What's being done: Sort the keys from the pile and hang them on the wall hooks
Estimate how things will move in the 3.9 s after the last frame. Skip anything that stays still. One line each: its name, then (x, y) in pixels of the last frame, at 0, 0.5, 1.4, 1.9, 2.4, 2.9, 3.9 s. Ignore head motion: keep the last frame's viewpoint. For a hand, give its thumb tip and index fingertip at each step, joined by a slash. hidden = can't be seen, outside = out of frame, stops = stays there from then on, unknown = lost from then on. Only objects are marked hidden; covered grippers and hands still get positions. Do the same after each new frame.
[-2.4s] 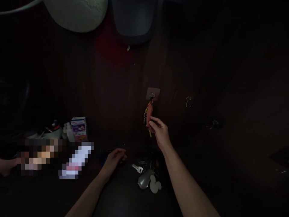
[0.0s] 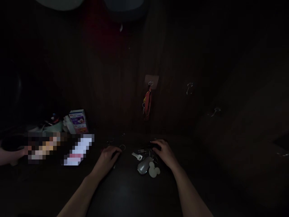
gray fob keychain with Mickey charm: (148, 167) (147, 172) (135, 177) stops
black-headed key bunch: (152, 151) (145, 150) (150, 146) (150, 152) hidden hidden hidden
left hand: (119, 153)/(123, 153) (140, 183)/(149, 168) (123, 162)/(127, 166) (122, 159)/(127, 160) (119, 153)/(124, 154) (124, 146)/(130, 142) (137, 143)/(137, 144)
right hand: (154, 147)/(151, 142) (147, 148)/(144, 144) (145, 152)/(140, 148) (152, 148)/(149, 151) (142, 149)/(136, 144) (143, 148)/(139, 146) (141, 144)/(139, 145)

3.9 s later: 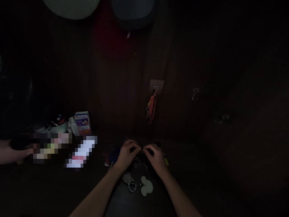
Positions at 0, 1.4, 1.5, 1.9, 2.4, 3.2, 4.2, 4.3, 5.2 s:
small metal key set: (141, 152) (148, 147) (148, 147) (147, 146) (200, 131) (215, 126) (211, 124) stops
left hand: (140, 148)/(140, 150) (144, 152)/(146, 152) (144, 153)/(145, 152) (145, 152)/(144, 149) (138, 145)/(137, 143) (139, 145)/(139, 145) (135, 145)/(135, 142) (135, 146)/(136, 142) (142, 156)/(143, 147)
right hand: (144, 149)/(142, 150) (151, 145)/(151, 147) (152, 144)/(151, 146) (151, 143)/(150, 144) (201, 130)/(203, 132) (214, 126)/(217, 128) (151, 145)/(147, 145) (148, 148)/(144, 145) (145, 147)/(145, 148)

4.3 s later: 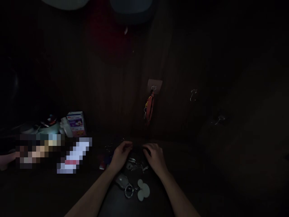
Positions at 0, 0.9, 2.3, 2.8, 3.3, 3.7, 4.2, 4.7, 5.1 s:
small silver key set: hidden (140, 153) (141, 149) (141, 148) (143, 150) (141, 150) (140, 151) (141, 151) (142, 147)
left hand: (132, 148)/(133, 144) (139, 158)/(140, 149) (139, 152)/(141, 148) (136, 148)/(136, 144) (136, 147)/(136, 141) (140, 152)/(142, 146) (138, 150)/(140, 146) (140, 156)/(140, 146) (138, 152)/(138, 145)
right hand: (145, 149)/(141, 147) (142, 149)/(142, 150) (147, 145)/(143, 145) (147, 145)/(144, 145) (146, 146)/(144, 145) (146, 146)/(143, 145) (144, 148)/(141, 148) (146, 145)/(144, 145) (149, 145)/(148, 142)

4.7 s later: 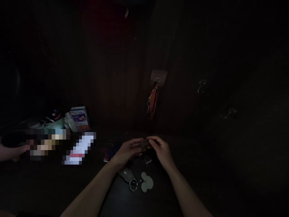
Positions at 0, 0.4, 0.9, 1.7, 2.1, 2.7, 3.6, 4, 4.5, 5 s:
small silver key set: (144, 145) (146, 141) (173, 133) (222, 119) (220, 121) (218, 122) stops
metal keys on a ring: hidden hidden hidden hidden hidden (147, 161) (147, 161) (141, 150) (147, 149) (146, 148)
left hand: (143, 150)/(143, 140) (141, 146)/(141, 139) (138, 142)/(138, 139) (141, 145)/(140, 142) (141, 145)/(141, 142) (135, 141)/(135, 138) (132, 141)/(133, 136) (139, 144)/(143, 140) (148, 152)/(148, 147) (145, 147)/(146, 152)
right hand: (150, 139)/(147, 139) (153, 139)/(151, 136) (178, 131)/(178, 130) (224, 114)/(224, 116) (222, 120)/(223, 121) (173, 135)/(171, 134) (146, 148)/(144, 145) (144, 148)/(142, 148) (148, 143)/(149, 144) (148, 143)/(148, 146)

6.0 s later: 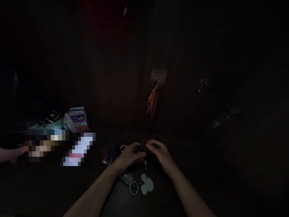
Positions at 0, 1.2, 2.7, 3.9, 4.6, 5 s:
metal keys on a ring: (144, 147) (145, 146) (169, 137) (220, 121) (218, 124) (216, 124)
left hand: (148, 154)/(145, 148) (146, 150)/(147, 150) (140, 145)/(142, 146) (144, 154)/(147, 156) (143, 154)/(147, 155) (141, 152)/(145, 154)
right hand: (147, 145)/(147, 148) (149, 143)/(147, 139) (173, 136)/(171, 133) (225, 116)/(228, 120) (216, 129)/(218, 129) (176, 142)/(175, 141)

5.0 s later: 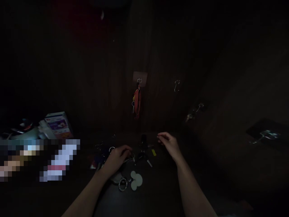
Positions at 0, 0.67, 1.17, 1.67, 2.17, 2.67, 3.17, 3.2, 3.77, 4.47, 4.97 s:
key with yellow tag: (154, 152) (146, 146) (134, 146) (133, 144) (131, 150) (131, 148) (132, 149) (132, 149) (134, 146) (135, 146) (156, 136)
left hand: (129, 150)/(133, 151) (128, 150)/(133, 150) (133, 151)/(134, 141) (133, 147)/(135, 146) (130, 144)/(135, 150) (136, 156)/(135, 147) (137, 154)/(135, 151) (137, 154)/(135, 151) (135, 149)/(136, 150) (132, 146)/(135, 146) (131, 146)/(133, 145)
right hand: (159, 136)/(158, 135) (152, 144)/(151, 144) (135, 145)/(135, 145) (137, 143)/(134, 138) (137, 143)/(134, 144) (138, 143)/(136, 143) (136, 146)/(134, 145) (136, 145)/(135, 145) (136, 144)/(135, 143) (139, 141)/(139, 143) (159, 130)/(158, 131)

